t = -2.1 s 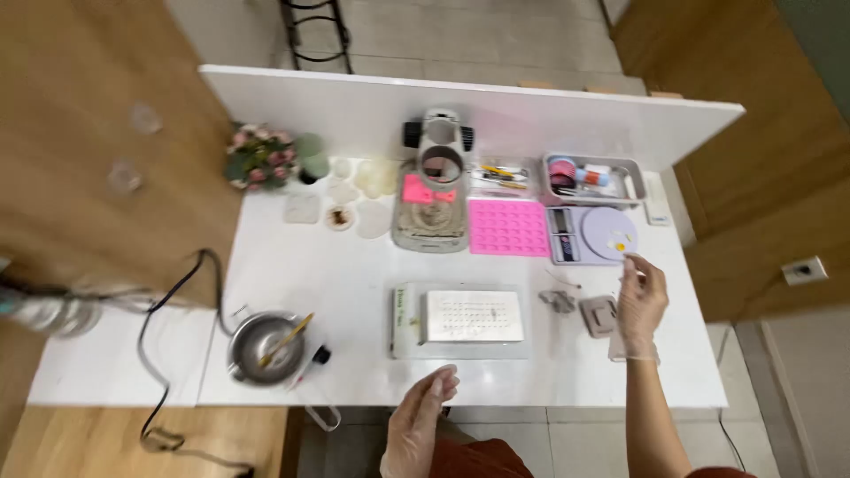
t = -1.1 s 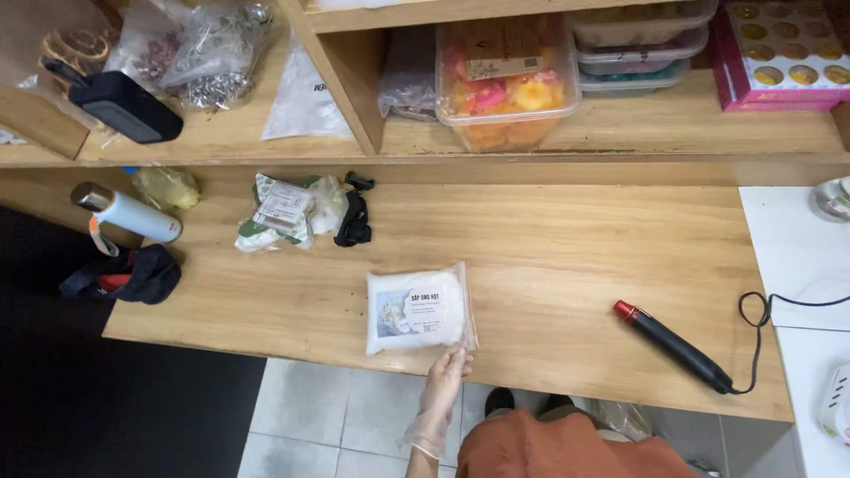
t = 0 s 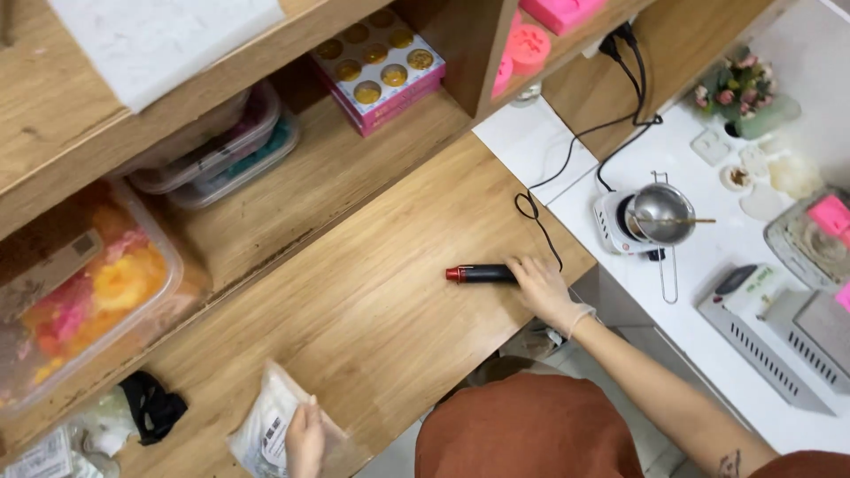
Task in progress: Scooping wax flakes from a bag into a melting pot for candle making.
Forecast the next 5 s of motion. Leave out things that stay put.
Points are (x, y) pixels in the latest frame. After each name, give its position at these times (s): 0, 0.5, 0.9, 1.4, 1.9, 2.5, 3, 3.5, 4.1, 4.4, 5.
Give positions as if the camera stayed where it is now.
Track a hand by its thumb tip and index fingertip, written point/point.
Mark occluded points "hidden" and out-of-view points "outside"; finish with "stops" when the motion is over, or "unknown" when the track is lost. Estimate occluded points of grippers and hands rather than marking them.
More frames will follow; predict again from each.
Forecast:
plastic bag of white wax flakes: (274, 425) (350, 384) (444, 324) (532, 216) (545, 214) (541, 214) (544, 218) (565, 220) (558, 223) (539, 221) (559, 228)
black heat gun with red tip: (494, 274) (503, 261) (486, 213) (497, 191) (487, 196) stops
left hand: (316, 403)/(320, 407) (307, 413)/(321, 388) (430, 342)/(437, 355) (531, 235)/(532, 251) (549, 237)/(548, 247) (539, 223)/(538, 242) (529, 226)/(533, 242) (547, 239)/(538, 242) (551, 247)/(544, 252) (533, 247)/(529, 250) (514, 242)/(525, 249)
right hand: (515, 294)/(506, 260) (515, 266)/(501, 251) (506, 213)/(494, 202) (514, 189)/(507, 172) (558, 222)/(540, 218) (548, 251)/(543, 238) (552, 247)/(541, 237) (554, 241)/(542, 236) (544, 242)/(537, 241) (534, 237)/(520, 241) (577, 221)/(558, 226)

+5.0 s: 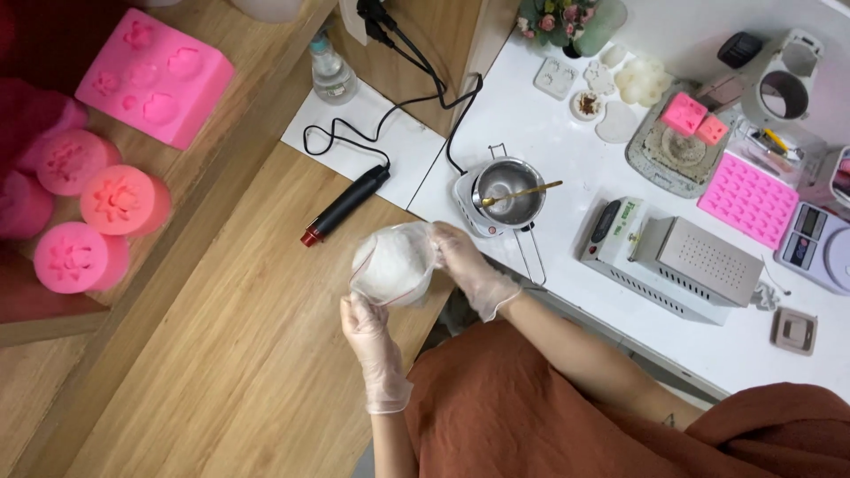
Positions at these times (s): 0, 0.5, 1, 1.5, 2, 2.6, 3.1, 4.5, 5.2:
plastic bag of white wax flakes: (393, 264) (422, 246) (446, 231) (450, 230) (443, 233) stops
long gold spoon: (522, 193) (522, 193) (522, 193) (523, 197) (494, 196) (454, 216) (458, 217) (532, 203) (458, 219)
left hand: (357, 290)/(373, 292) (384, 271)/(392, 284) (434, 249)/(414, 260) (431, 253)/(417, 261) (423, 252)/(412, 269) (419, 251)/(398, 235) (423, 250)/(399, 232) (428, 250)/(410, 236) (427, 250)/(406, 234)
right hand: (428, 229)/(413, 237) (459, 216)/(458, 225) (491, 220)/(493, 224) (551, 185)/(555, 194) (544, 178)/(540, 194) (467, 202)/(465, 211) (491, 198)/(484, 213) (550, 205)/(556, 211) (463, 211)/(471, 213)

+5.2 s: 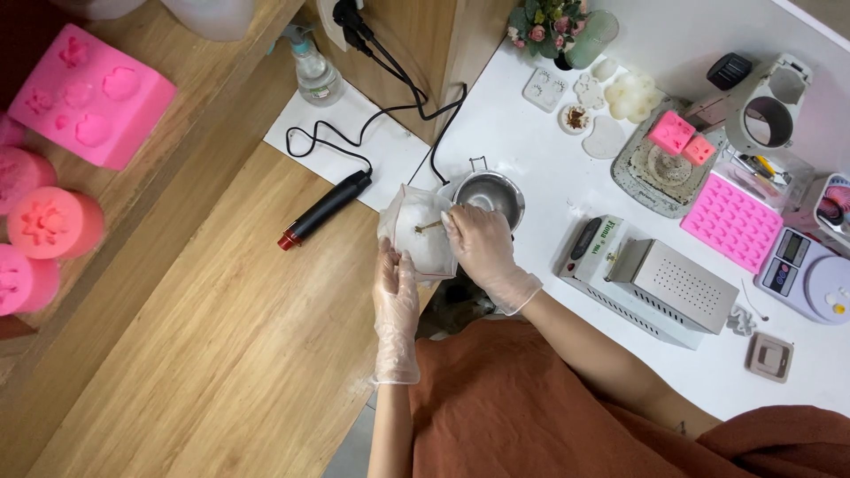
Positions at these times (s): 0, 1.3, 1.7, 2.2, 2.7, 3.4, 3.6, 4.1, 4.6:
long gold spoon: (440, 223) (522, 203) (520, 207) (450, 240) (437, 242) (493, 213) (524, 206) (522, 209) (433, 217)
left hand: (405, 256)/(385, 238) (406, 261)/(404, 251) (408, 260)/(400, 248) (407, 259)/(400, 253) (405, 259)/(387, 247) (414, 257)/(392, 245) (416, 258)/(395, 247) (416, 258)/(398, 246) (414, 261)/(414, 262)
right hand: (442, 217)/(452, 219) (559, 192)/(550, 218) (534, 209)/(541, 217) (474, 225)/(479, 236) (458, 227)/(455, 241) (534, 197)/(524, 221) (562, 196)/(550, 217) (539, 215)/(545, 228) (442, 220)/(448, 219)

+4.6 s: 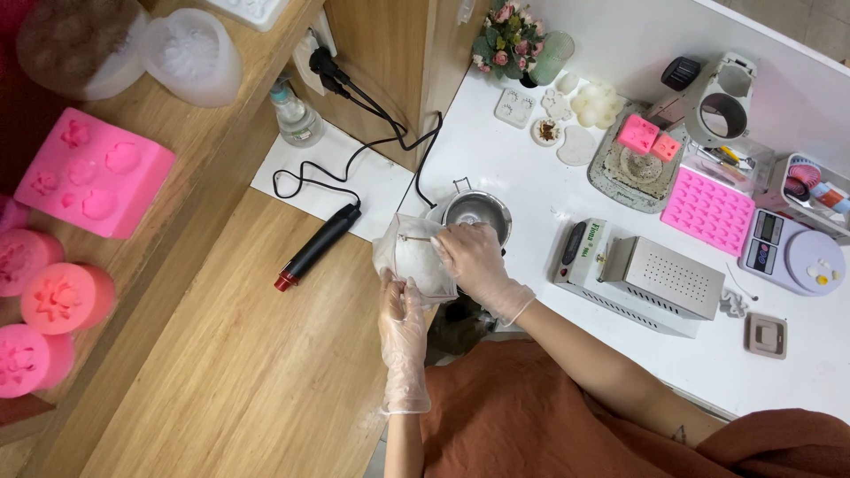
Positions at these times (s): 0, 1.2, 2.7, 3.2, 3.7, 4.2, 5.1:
plastic bag of white wax flakes: (416, 259) (420, 257) (417, 258) (426, 257) (422, 261) (422, 261) (433, 253)
long gold spoon: (425, 239) (511, 229) (440, 250) (445, 249) (441, 245) (446, 240) (520, 216)
left hand: (411, 284)/(411, 284) (417, 279)/(416, 284) (410, 280)/(408, 276) (401, 274)/(369, 267) unknown
right hand: (434, 241)/(440, 239) (546, 219)/(538, 242) (459, 238)/(452, 248) (473, 234)/(465, 243) (471, 229)/(461, 239) (480, 224)/(466, 235) (548, 210)/(538, 223)

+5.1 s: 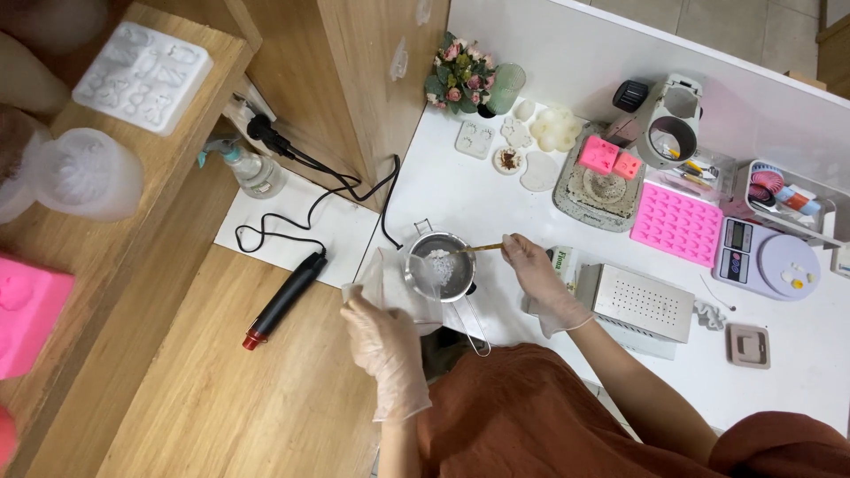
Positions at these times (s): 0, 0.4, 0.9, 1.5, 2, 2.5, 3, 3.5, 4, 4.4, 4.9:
plastic bag of white wax flakes: (396, 292) (392, 306) (382, 315) (374, 317) (381, 304) stops
long gold spoon: (477, 248) (477, 272) (410, 307) (384, 312) (402, 298) (431, 288) (475, 264) (425, 297) (397, 298) (410, 298) (430, 286)
left hand: (383, 302)/(346, 294) (365, 331)/(349, 325) (354, 335)/(341, 321) (339, 338)/(322, 329) (370, 348)/(345, 305) (388, 344)/(354, 292) (387, 343)/(354, 288) (382, 345)/(347, 293) (388, 343)/(343, 293) (387, 344)/(344, 293) (388, 343)/(349, 290)
right hand: (504, 241)/(496, 253) (486, 277)/(492, 274) (423, 308)/(435, 309) (393, 304)/(400, 317) (422, 287)/(419, 290) (469, 272)/(463, 272) (489, 264)/(498, 270) (455, 285)/(468, 298) (407, 289)/(410, 296) (432, 285)/(429, 290) (469, 270)/(466, 266)

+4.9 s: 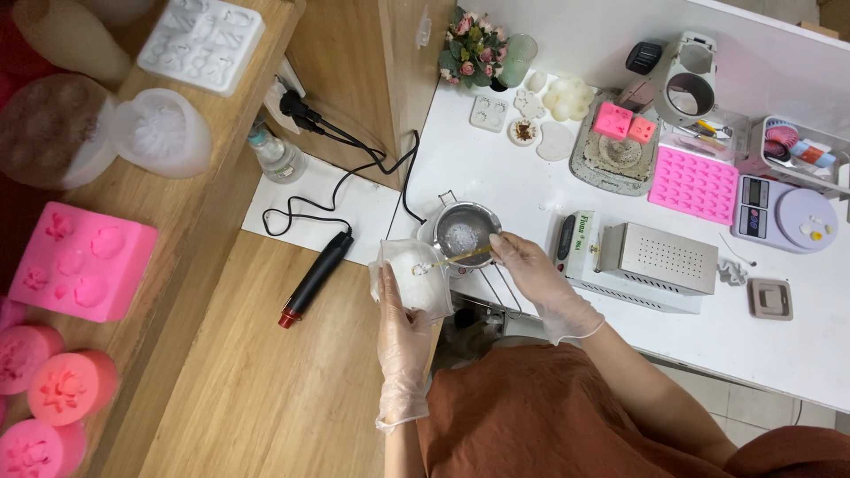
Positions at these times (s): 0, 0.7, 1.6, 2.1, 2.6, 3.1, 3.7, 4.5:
long gold spoon: (457, 259) (497, 239) (431, 271) (448, 265) (500, 231) (490, 240) (415, 258) (451, 257)
right hand: (496, 240)/(490, 238) (507, 246)/(517, 250) (449, 262)/(448, 267) (484, 250)/(477, 250) (534, 224)/(529, 228) (507, 248)/(515, 257) (431, 251)/(439, 264) (486, 244)/(483, 244)

